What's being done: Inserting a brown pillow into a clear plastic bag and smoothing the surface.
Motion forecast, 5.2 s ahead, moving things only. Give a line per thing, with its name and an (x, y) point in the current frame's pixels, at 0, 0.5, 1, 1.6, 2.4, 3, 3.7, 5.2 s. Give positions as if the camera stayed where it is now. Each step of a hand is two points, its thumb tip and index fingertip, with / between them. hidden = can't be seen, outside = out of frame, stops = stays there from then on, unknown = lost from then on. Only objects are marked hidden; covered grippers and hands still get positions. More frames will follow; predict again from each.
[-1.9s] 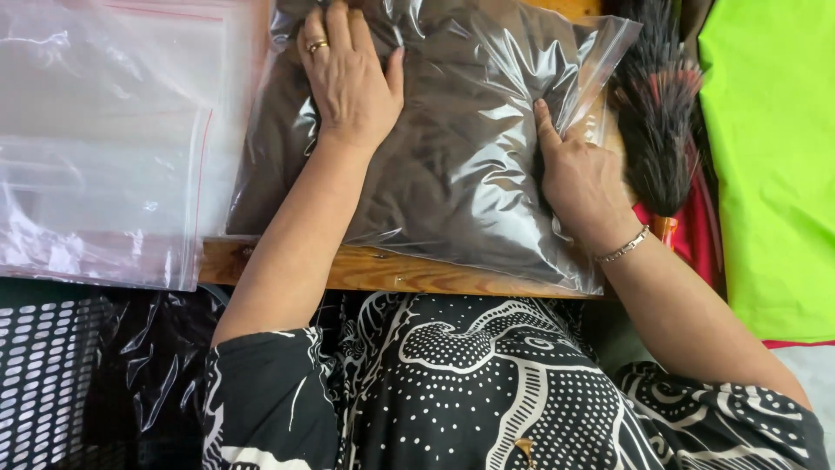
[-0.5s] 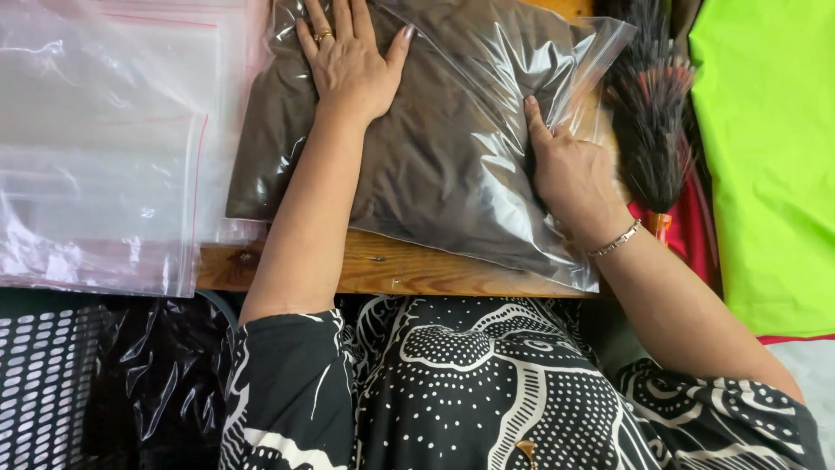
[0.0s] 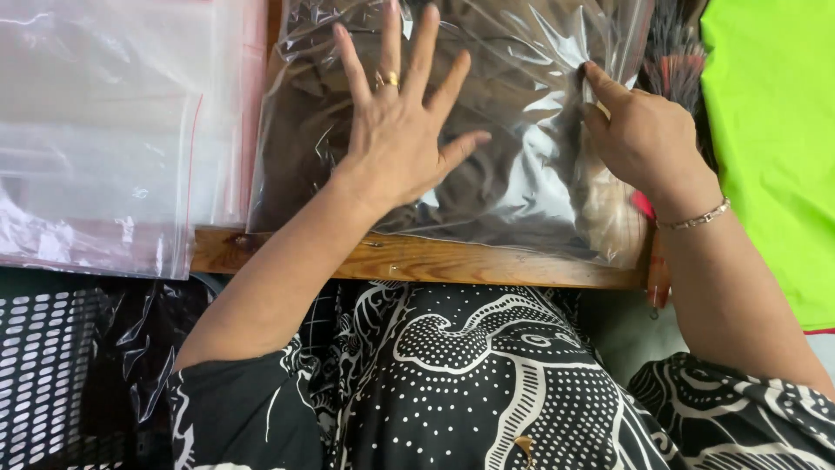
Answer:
brown pillow in clear plastic bag: (441, 111) (443, 107) (443, 108) (444, 106) (429, 155) (472, 118) (510, 116) (500, 93)
left hand: (495, 135)/(473, 46) (491, 153)/(471, 72) (473, 128)/(470, 66) (441, 124)/(387, 65) (413, 159)/(370, 70) (419, 67)/(398, 12) (472, 140)/(448, 75) (471, 117)/(445, 57)
right hand: (590, 108)/(592, 65) (593, 134)/(574, 78) (594, 136)/(573, 78) (603, 126)/(574, 79) (577, 117)/(585, 123) unknown

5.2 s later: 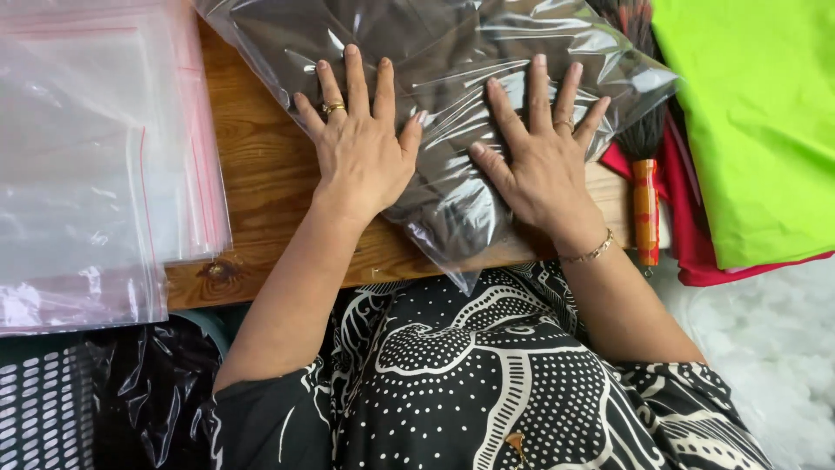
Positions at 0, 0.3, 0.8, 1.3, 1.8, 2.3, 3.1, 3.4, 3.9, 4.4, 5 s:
brown pillow in clear plastic bag: (441, 85) (446, 94) (450, 87) (433, 122) (423, 149) (427, 143) (426, 131) stops
left hand: (417, 113)/(382, 57) (428, 121)/(382, 44) (430, 118)/(424, 70) (419, 157)/(365, 83) (431, 84)/(407, 9) (435, 90)/(416, 30) (442, 86)/(417, 21) (440, 89)/(416, 23) (442, 89)/(420, 23) (415, 74)/(382, 49) (423, 80)/(385, 18)
right hand: (463, 156)/(479, 84) (472, 165)/(483, 103) (447, 209)/(450, 179) (502, 189)/(517, 135) (468, 105)/(469, 50) (468, 98)/(476, 51) (504, 24)/outside (488, 40)/outside (476, 43)/outside (476, 47)/(490, 33) (439, 88)/(449, 86)

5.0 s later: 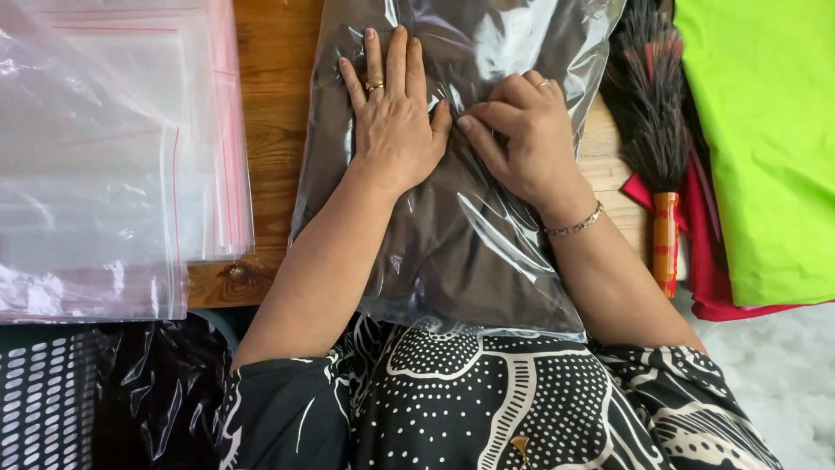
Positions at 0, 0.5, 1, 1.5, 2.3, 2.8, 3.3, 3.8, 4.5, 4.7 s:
left hand: (447, 100)/(413, 39) (437, 99)/(434, 57) (448, 97)/(417, 35) (450, 99)/(419, 38) (450, 101)/(420, 39) (449, 103)/(420, 41) (451, 101)/(420, 40) (450, 99)/(423, 41) (469, 129)/(441, 70) (437, 103)/(412, 44)
right hand: (465, 111)/(473, 109) (459, 116)/(459, 78) (486, 113)/(512, 140) (489, 105)/(506, 116) (515, 96)/(526, 109) (544, 81)/(549, 101) (508, 107)/(532, 136) (463, 136)/(466, 94) (497, 90)/(493, 61) (488, 91)/(492, 40)

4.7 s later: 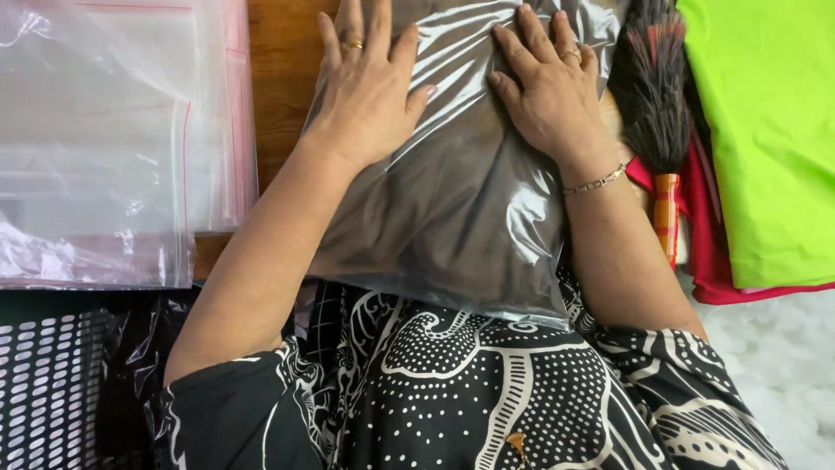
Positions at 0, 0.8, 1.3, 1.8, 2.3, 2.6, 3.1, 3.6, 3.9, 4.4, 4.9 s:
brown pillow in clear plastic bag: (450, 137) (414, 92) (398, 92) (393, 59) (380, 85) (382, 90) (383, 88) (375, 110) stops
left hand: (442, 89)/(419, 31) (394, 104)/(412, 14) (425, 201)/(449, 122) (389, 203)/(371, 75) (433, 158)/(415, 89) (529, 115)/(501, 54) (527, 65)/(510, 68) (572, 29)/outside (547, 81)/(537, 4) (563, 117)/(534, 19) (556, 97)/(536, 20)
right hand: (492, 78)/(498, 30) (547, 43)/outside (526, 68)/(579, 79) (540, 51)/(541, 65) (566, 26)/(550, 62) (558, 40)/(553, 74) (603, 56)/(586, 38) (545, 60)/(538, 69) (611, 16)/(579, 19) (590, 14)/outside (629, 24)/(518, 63)

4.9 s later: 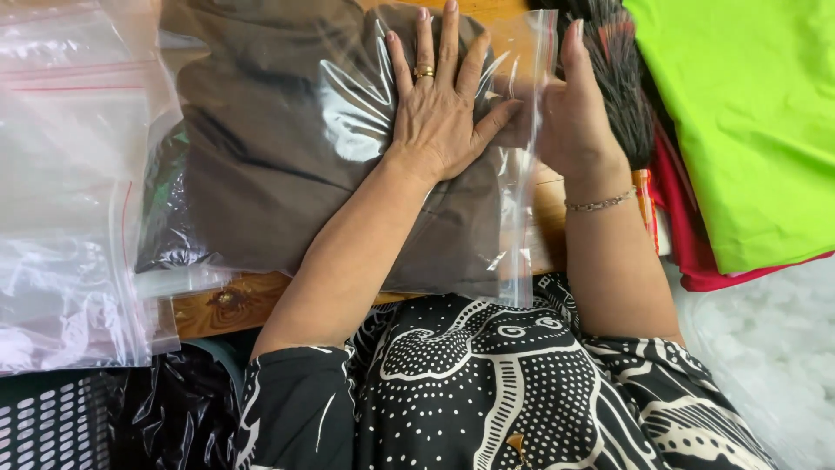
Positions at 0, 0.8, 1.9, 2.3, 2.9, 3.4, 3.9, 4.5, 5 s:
brown pillow in clear plastic bag: (337, 144) (322, 141) (318, 143) (329, 149) (363, 175) (358, 169) (356, 176) stops
left hand: (517, 102)/(486, 28) (510, 98)/(479, 42) (493, 87)/(465, 44) (479, 39)/(464, 19) (510, 73)/(491, 17) (507, 88)/(492, 18) (506, 99)/(484, 30) (491, 81)/(478, 35) (491, 95)/(478, 41)
right hand: (573, 29)/(472, 75) (510, 221)/(486, 221) (507, 241)/(498, 237) (534, 220)/(531, 224) (581, 198)/(612, 164) (578, 207)/(605, 177) (444, 243)/(462, 159) (438, 247)/(455, 167) (449, 248)/(459, 171)

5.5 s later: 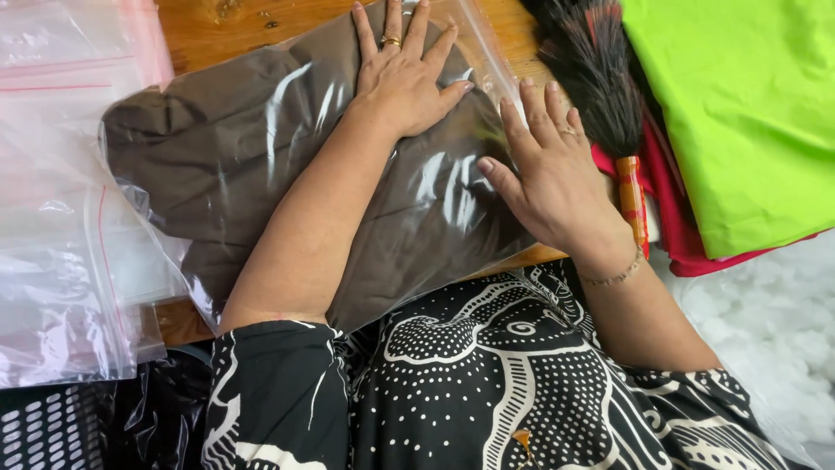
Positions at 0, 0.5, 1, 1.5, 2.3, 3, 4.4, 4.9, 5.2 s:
brown pillow in clear plastic bag: (333, 167) (334, 167) (345, 172) (352, 175) (349, 169) (351, 163) (364, 165) (376, 159) (372, 158)
left hand: (471, 80)/(454, 23) (451, 33)/outside unknown
right hand: (482, 170)/(497, 107) (469, 182)/(491, 117) (469, 177)/(489, 114) (471, 179)/(493, 113) (480, 23)/outside outside unknown

